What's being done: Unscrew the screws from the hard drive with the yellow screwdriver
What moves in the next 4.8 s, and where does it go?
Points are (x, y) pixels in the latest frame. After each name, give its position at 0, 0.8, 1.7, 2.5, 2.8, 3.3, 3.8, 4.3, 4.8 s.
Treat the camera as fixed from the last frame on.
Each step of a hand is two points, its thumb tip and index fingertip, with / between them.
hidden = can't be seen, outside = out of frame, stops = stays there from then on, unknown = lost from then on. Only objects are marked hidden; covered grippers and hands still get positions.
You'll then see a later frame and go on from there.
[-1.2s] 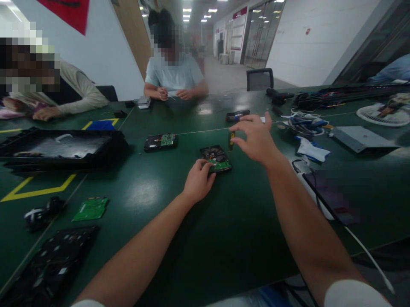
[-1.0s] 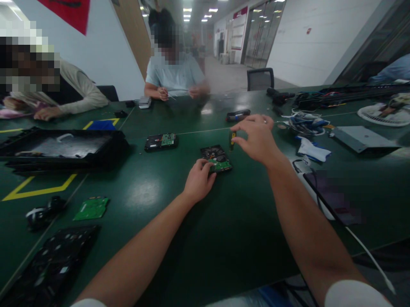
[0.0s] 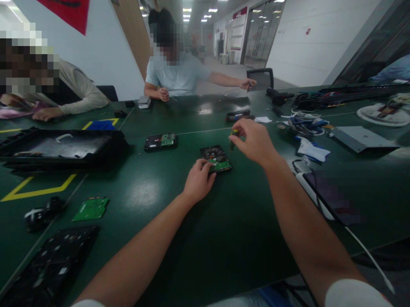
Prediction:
yellow and black screwdriver: (233, 142) (236, 142) (230, 149) (237, 146) (237, 147) (235, 147) (234, 147) (235, 147) (231, 147)
right hand: (232, 137)/(232, 132) (235, 135)/(231, 133) (223, 139)/(226, 141) (233, 131)/(235, 142) (231, 126)/(230, 138) (230, 129)/(228, 142) (226, 127)/(225, 144) (230, 131)/(231, 142) (227, 128)/(226, 139)

